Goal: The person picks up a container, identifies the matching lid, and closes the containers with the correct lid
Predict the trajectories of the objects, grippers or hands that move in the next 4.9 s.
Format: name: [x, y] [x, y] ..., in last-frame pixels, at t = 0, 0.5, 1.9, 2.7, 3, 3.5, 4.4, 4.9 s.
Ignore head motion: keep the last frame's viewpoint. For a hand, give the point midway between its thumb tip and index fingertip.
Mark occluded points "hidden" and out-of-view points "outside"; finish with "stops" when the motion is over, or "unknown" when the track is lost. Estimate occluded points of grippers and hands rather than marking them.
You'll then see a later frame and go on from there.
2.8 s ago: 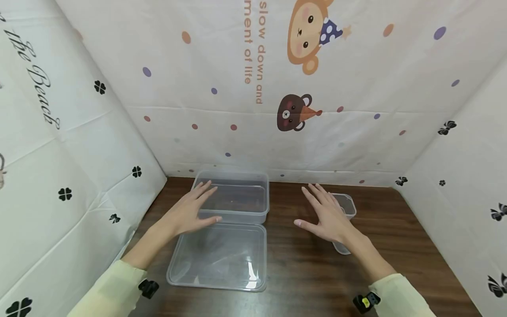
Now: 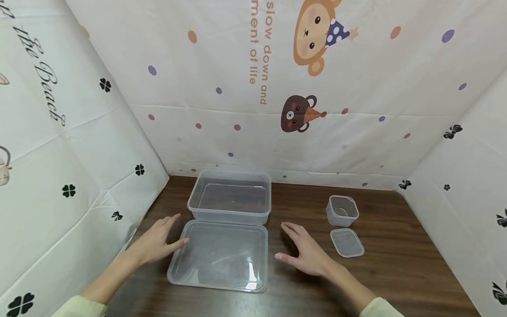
left hand: [183, 228] [182, 232] [184, 240] [181, 239] [180, 239] [177, 237] [177, 232] [176, 231]
right hand: [281, 242] [274, 248] [264, 254] [268, 252] [268, 252] [265, 254] [270, 244] [273, 241]

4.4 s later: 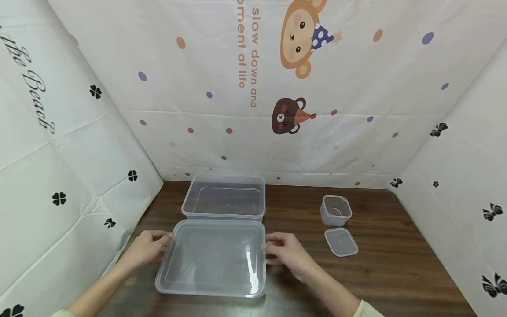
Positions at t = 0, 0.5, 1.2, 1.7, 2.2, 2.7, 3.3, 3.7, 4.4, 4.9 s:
large clear rectangular plastic lid: [213, 257] [214, 255] [216, 243] [216, 235] [217, 227] [217, 220] [218, 213] [219, 209] [219, 203] [221, 197]
left hand: [171, 237] [170, 236] [172, 225] [169, 218] [171, 210] [169, 202] [168, 196] [166, 194] [163, 191] [162, 189]
right hand: [264, 245] [267, 243] [268, 232] [267, 225] [268, 219] [271, 212] [271, 207] [272, 202] [274, 198] [276, 193]

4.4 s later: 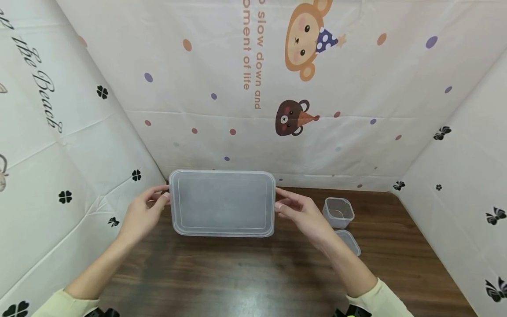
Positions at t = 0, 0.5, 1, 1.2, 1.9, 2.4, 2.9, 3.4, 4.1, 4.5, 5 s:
large clear rectangular plastic lid: [223, 203] [224, 198] [224, 195] [224, 194] [226, 193] [227, 193] [225, 195] [226, 198] [228, 201] [229, 203] [230, 206]
left hand: [167, 191] [166, 188] [166, 187] [166, 186] [169, 189] [171, 191] [172, 193] [174, 198] [178, 205] [179, 211] [182, 211]
right hand: [277, 199] [279, 194] [280, 194] [280, 193] [282, 191] [284, 191] [284, 192] [282, 196] [279, 202] [281, 205] [280, 211]

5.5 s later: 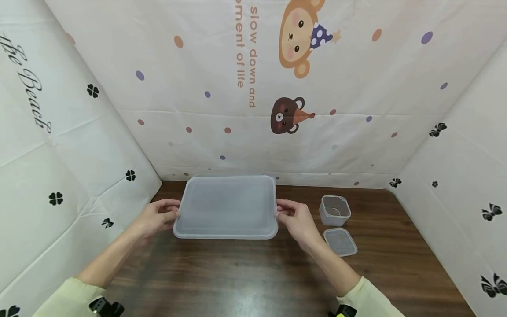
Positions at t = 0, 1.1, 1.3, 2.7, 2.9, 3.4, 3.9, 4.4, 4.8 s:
large clear rectangular plastic lid: [227, 207] [224, 199] [224, 197] [223, 187] [223, 187] [224, 189] stops
left hand: [179, 210] [177, 199] [177, 196] [180, 187] [180, 187] [182, 189] [183, 190] [182, 193] [183, 194]
right hand: [277, 211] [273, 202] [271, 199] [268, 189] [268, 188] [267, 190] [266, 191] [264, 194] [265, 196]

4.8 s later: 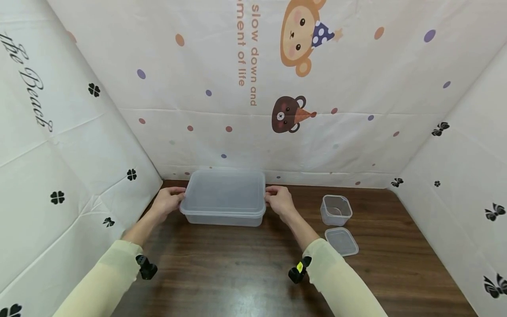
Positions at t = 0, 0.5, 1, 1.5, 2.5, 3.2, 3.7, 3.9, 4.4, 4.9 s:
left hand: [184, 194] [184, 194] [184, 196] [185, 196] [185, 196] [185, 196] [185, 196] [185, 196] [183, 192] [195, 190]

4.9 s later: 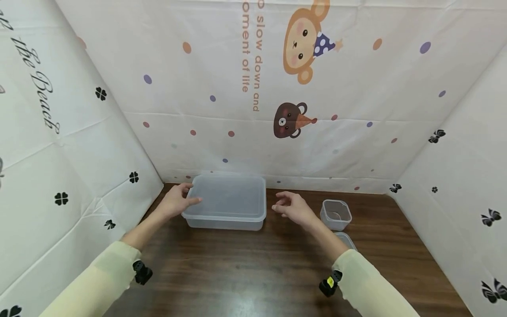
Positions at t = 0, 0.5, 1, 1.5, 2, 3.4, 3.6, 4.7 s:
left hand: [197, 193] [215, 200] [231, 203] [247, 207] [263, 212] [304, 223] [308, 224] [326, 239]
right hand: [276, 203] [281, 206] [289, 208] [298, 209] [310, 211] [333, 224] [337, 226] [347, 238]

